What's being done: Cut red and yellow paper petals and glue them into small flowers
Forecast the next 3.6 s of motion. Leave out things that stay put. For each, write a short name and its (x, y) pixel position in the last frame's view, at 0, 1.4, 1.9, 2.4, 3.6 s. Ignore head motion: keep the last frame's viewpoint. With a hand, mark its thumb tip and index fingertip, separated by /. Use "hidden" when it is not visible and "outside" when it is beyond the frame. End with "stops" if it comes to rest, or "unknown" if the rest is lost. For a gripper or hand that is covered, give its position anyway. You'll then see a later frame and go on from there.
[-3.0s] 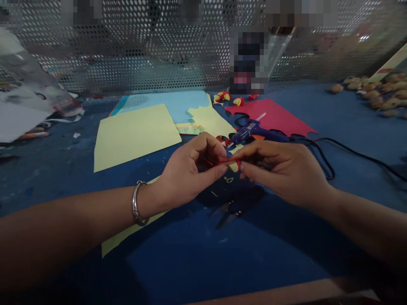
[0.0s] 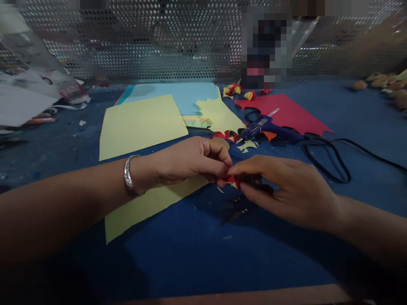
small red and yellow folded paper petal: (232, 180) (248, 154) (247, 154) (243, 159) (238, 159)
left hand: (230, 177)/(230, 172) (228, 159)/(239, 156) (233, 163)/(241, 158) (230, 168)/(238, 158) (233, 173)/(245, 139)
right hand: (241, 181)/(227, 180) (252, 160)/(244, 156) (249, 160)/(242, 155) (247, 162)/(239, 157) (243, 164)/(238, 160)

